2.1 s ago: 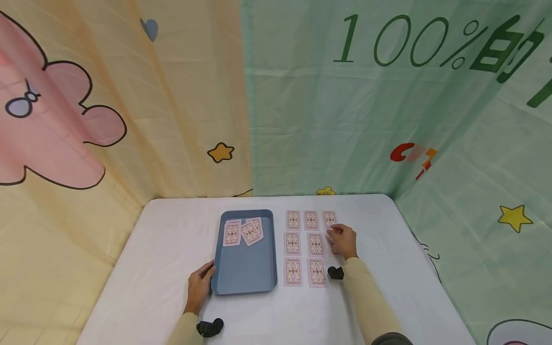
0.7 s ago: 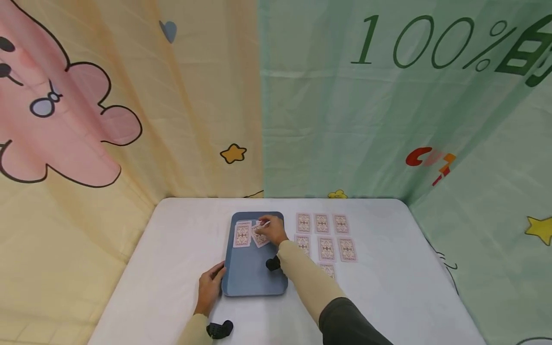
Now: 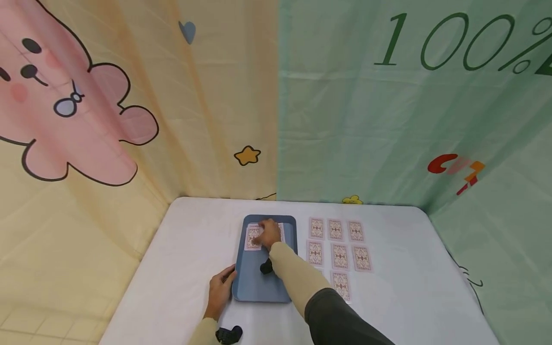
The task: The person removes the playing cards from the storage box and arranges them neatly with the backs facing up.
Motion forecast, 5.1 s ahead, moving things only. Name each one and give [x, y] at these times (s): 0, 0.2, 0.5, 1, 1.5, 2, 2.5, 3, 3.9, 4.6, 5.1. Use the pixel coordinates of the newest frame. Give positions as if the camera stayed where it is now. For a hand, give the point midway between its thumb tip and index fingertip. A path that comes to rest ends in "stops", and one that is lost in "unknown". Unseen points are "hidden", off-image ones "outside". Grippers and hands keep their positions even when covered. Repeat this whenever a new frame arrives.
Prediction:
red-backed playing card: [253, 239] [252, 239] [252, 240] [252, 240] [253, 241] [256, 242] [279, 247] [307, 256] [356, 274] [369, 291] [368, 291]
right hand: [252, 234] [252, 237] [252, 237] [253, 238] [254, 236] [257, 232] [277, 235] [305, 243] [357, 263] [369, 279] [371, 281]

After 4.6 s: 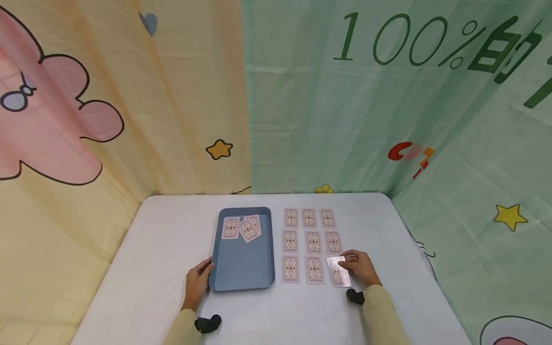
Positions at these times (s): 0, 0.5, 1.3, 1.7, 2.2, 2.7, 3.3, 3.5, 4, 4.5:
right hand: [339, 262] [342, 263] [308, 238] [274, 227] [244, 224] [236, 223] [233, 223] [231, 226] [230, 226] [238, 221]

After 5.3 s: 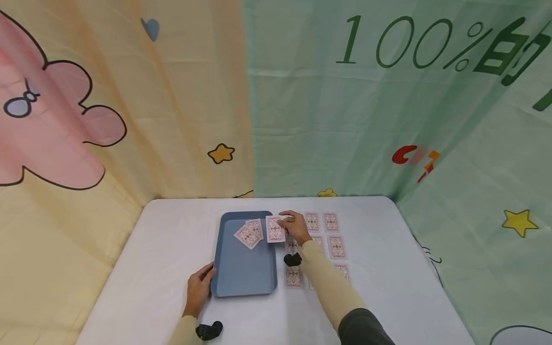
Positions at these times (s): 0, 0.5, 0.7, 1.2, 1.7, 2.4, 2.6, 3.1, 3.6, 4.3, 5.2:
red-backed playing card: [276, 229] [294, 226] [301, 227] [322, 225] [341, 224] [350, 223] stops
right hand: [276, 218] [295, 215] [302, 215] [322, 214] [344, 215] [355, 215] [354, 216] [355, 218] [340, 214] [296, 217] [253, 227]

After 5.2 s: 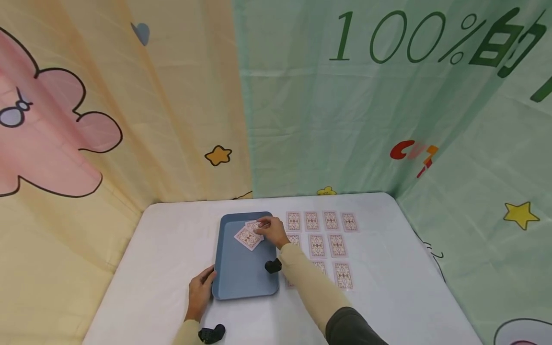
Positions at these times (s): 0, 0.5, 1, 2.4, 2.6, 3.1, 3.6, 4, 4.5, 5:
right hand: [253, 228] [244, 231] [241, 234] [244, 240] stops

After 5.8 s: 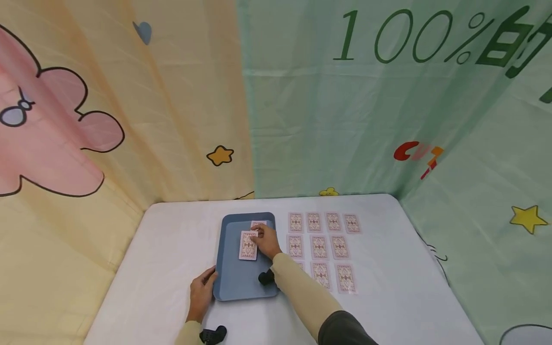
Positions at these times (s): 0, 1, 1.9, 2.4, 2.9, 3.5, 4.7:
red-backed playing card: [248, 245] [293, 247] [333, 242] [354, 242] [362, 247] stops
right hand: [248, 235] [292, 233] [335, 230] [355, 229] [363, 236] [361, 238] [314, 224]

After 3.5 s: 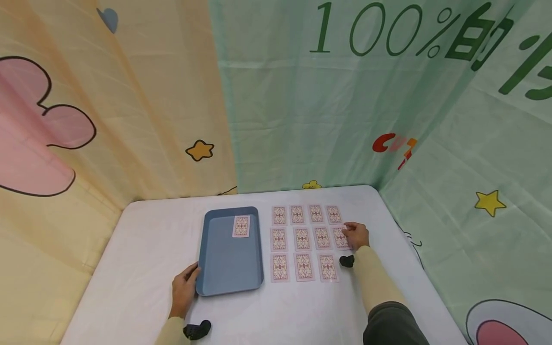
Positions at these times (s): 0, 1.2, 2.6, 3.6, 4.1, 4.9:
red-backed playing card: [241, 226] [241, 226] [241, 226] [237, 228] [232, 233] [229, 233]
right hand: [343, 229] [297, 217] [243, 216] [236, 228] [232, 234] [230, 231]

